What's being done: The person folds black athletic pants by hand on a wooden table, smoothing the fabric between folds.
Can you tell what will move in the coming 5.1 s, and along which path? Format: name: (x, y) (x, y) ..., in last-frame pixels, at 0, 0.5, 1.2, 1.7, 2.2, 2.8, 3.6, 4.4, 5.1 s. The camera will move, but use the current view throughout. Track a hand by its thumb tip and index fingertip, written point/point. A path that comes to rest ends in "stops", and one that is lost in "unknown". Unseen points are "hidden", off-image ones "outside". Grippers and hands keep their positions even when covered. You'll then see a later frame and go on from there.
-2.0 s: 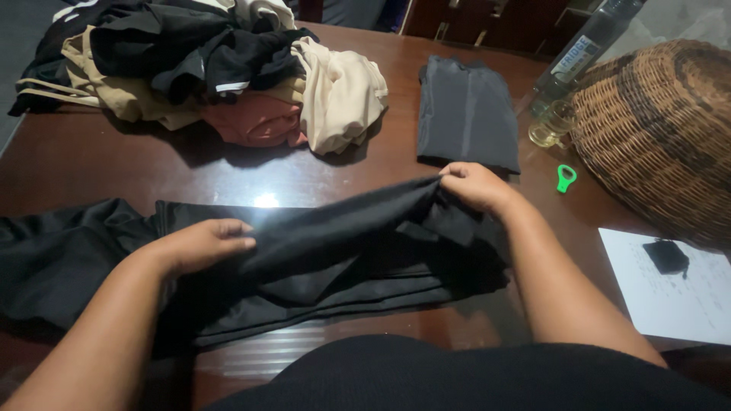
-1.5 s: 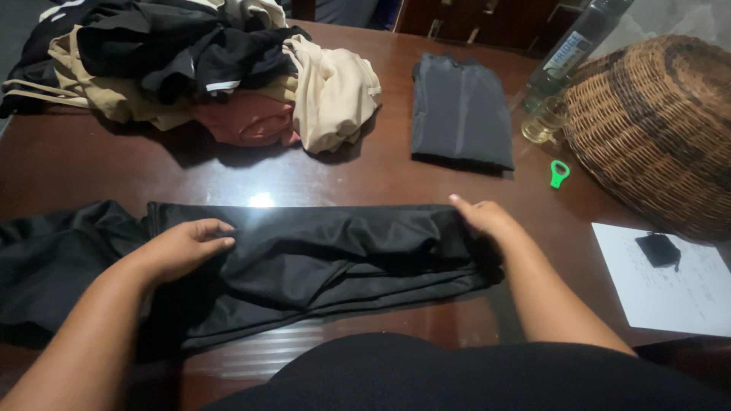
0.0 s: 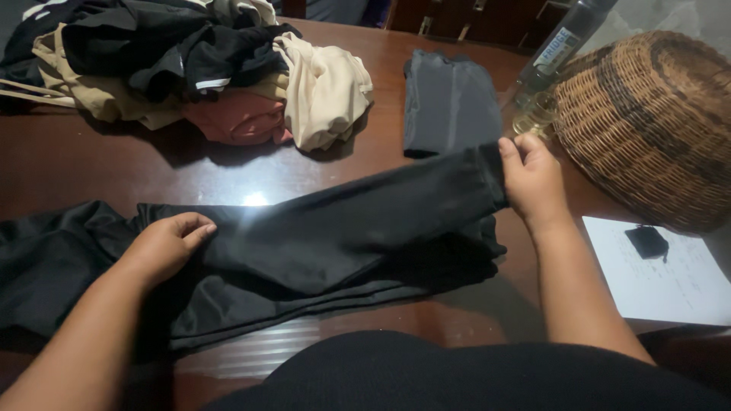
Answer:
left hand: (213, 229)/(211, 229) (203, 226)/(194, 222) (360, 304)/(346, 228) (309, 296)/(312, 231) (288, 275)/(298, 225) (292, 279)/(299, 237) (294, 292)/(300, 240) (300, 289)/(275, 236) (351, 265)/(331, 210)
right hand: (503, 139)/(509, 148) (535, 126)/(532, 146) (524, 106)/(522, 128) (544, 126)/(540, 143) (582, 71)/(579, 98) (567, 51)/(564, 81) (538, 90)/(534, 108) (528, 194)/(532, 202) (466, 218)/(470, 194)

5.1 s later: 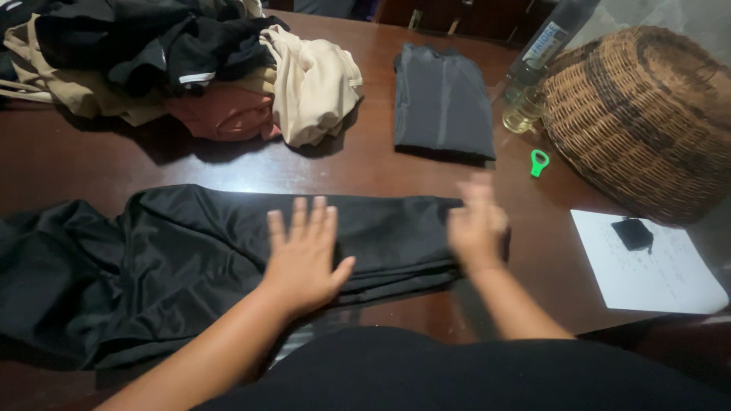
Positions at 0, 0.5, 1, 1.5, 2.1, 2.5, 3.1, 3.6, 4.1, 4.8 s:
black athletic pants: (265, 257) (263, 258) (264, 257) (264, 256) (262, 258) (266, 254) (294, 253) (276, 256) (268, 258) (281, 259)
left hand: (344, 260)/(324, 205) (321, 250)/(310, 207) (216, 211)/(172, 187) (146, 197)/(138, 199) outside (50, 190)/(6, 169) (233, 230)/(219, 232) (121, 189)/(152, 179) (84, 164)/(41, 117) (159, 165)/(200, 186)
right hand: (459, 212)/(463, 187) (389, 233)/(393, 203) (392, 235)/(397, 205) (392, 234)/(398, 204) (391, 234)/(394, 205) (386, 231)/(389, 203) (282, 245)/(272, 225) (223, 217)/(216, 187) (233, 198)/(230, 186) (250, 195)/(240, 191)

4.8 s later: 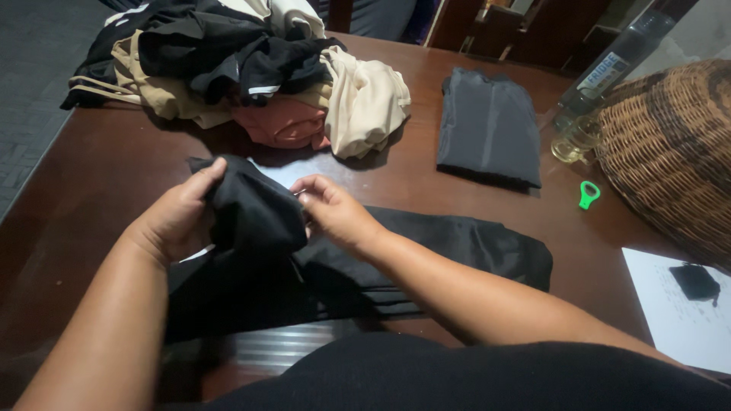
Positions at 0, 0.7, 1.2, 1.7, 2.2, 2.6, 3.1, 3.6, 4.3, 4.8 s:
left hand: (223, 161)/(254, 184) (212, 158)/(256, 171) (216, 163)/(256, 172) (207, 135)/(205, 153) (228, 143)/(228, 158) (232, 142)/(236, 153) (209, 157)/(188, 112) (243, 176)/(236, 144) (194, 180)/(180, 159) (235, 168)/(240, 163)
right hand: (298, 196)/(290, 191) (283, 205)/(290, 200) (293, 198)/(296, 199) (325, 197)/(321, 193) (298, 196)/(309, 189) (280, 202)/(285, 171) (286, 191)/(286, 193) (284, 184)/(282, 167) (315, 193)/(308, 197) (297, 214)/(274, 189)

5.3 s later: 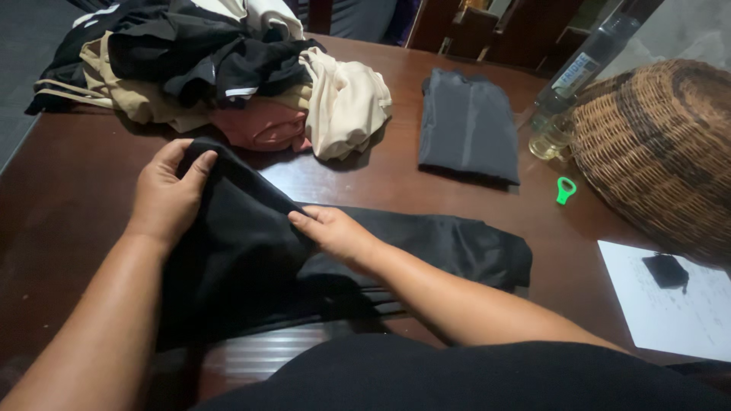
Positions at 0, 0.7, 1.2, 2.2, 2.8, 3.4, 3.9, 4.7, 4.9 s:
left hand: (213, 153)/(209, 148) (167, 172)/(148, 150) (263, 215)/(253, 202) (176, 198)/(174, 172) (170, 174)/(170, 178) (235, 190)/(240, 178) (242, 209)/(244, 179) (223, 217)/(214, 179) (198, 225)/(180, 188)
right hand: (292, 215)/(282, 228) (290, 207)/(292, 170) (273, 214)/(273, 178) (246, 191)/(204, 169) (264, 197)/(256, 207) (326, 211)/(313, 226) (319, 238)/(313, 191) (327, 249)/(322, 207) (323, 242)/(322, 206)

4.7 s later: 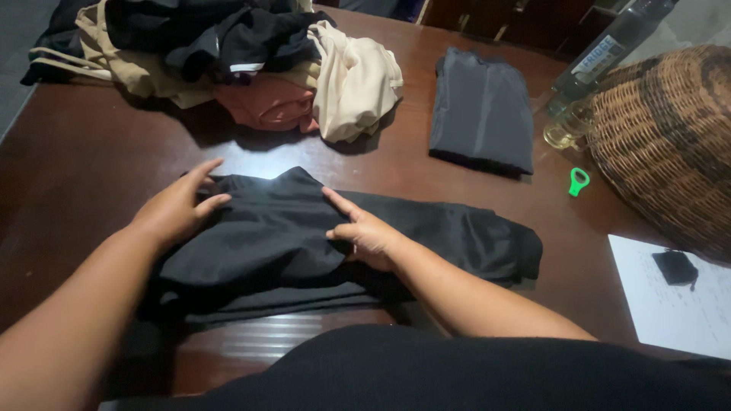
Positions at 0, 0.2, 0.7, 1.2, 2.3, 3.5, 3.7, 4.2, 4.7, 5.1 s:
left hand: (227, 201)/(217, 160) (201, 208)/(182, 170) (263, 270)/(248, 230) (270, 219)/(259, 192) (277, 219)/(279, 182) (355, 246)/(349, 206) (358, 245)/(352, 205) (397, 262)/(393, 220) stops
right hand: (334, 237)/(328, 192) (329, 229)/(329, 192) (274, 247)/(266, 214) (293, 238)/(293, 197) (340, 236)/(329, 221) (508, 233)/(529, 214) (511, 242)/(549, 227) (420, 247)/(419, 216) (511, 240)/(529, 253) (485, 245)/(496, 239)

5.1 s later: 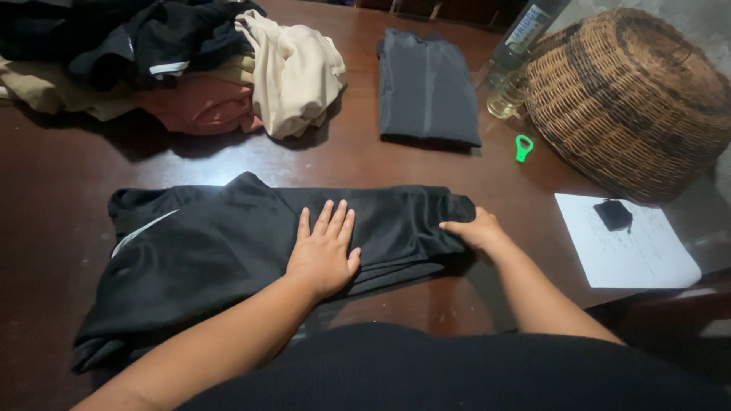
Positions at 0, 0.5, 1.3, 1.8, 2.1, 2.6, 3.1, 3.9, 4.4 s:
black athletic pants: (272, 249) (271, 248) (250, 242) (276, 232) (315, 227) (282, 230) (278, 237) stops
left hand: (356, 252)/(349, 210) (356, 252)/(348, 210) (348, 205)/(348, 209) (417, 170)/(414, 162) (376, 121)/(377, 115) (239, 185)/(253, 185) (210, 229)/(220, 226) (217, 247)/(220, 238) (214, 249)/(217, 240)
right hand: (442, 225)/(453, 218) (442, 222)/(445, 221) (362, 258)/(356, 275) (311, 205)/(306, 186) (320, 196)/(320, 176) (300, 210)/(299, 195) (311, 238)/(307, 227) (329, 157)/(329, 157) (326, 154)/(323, 156)

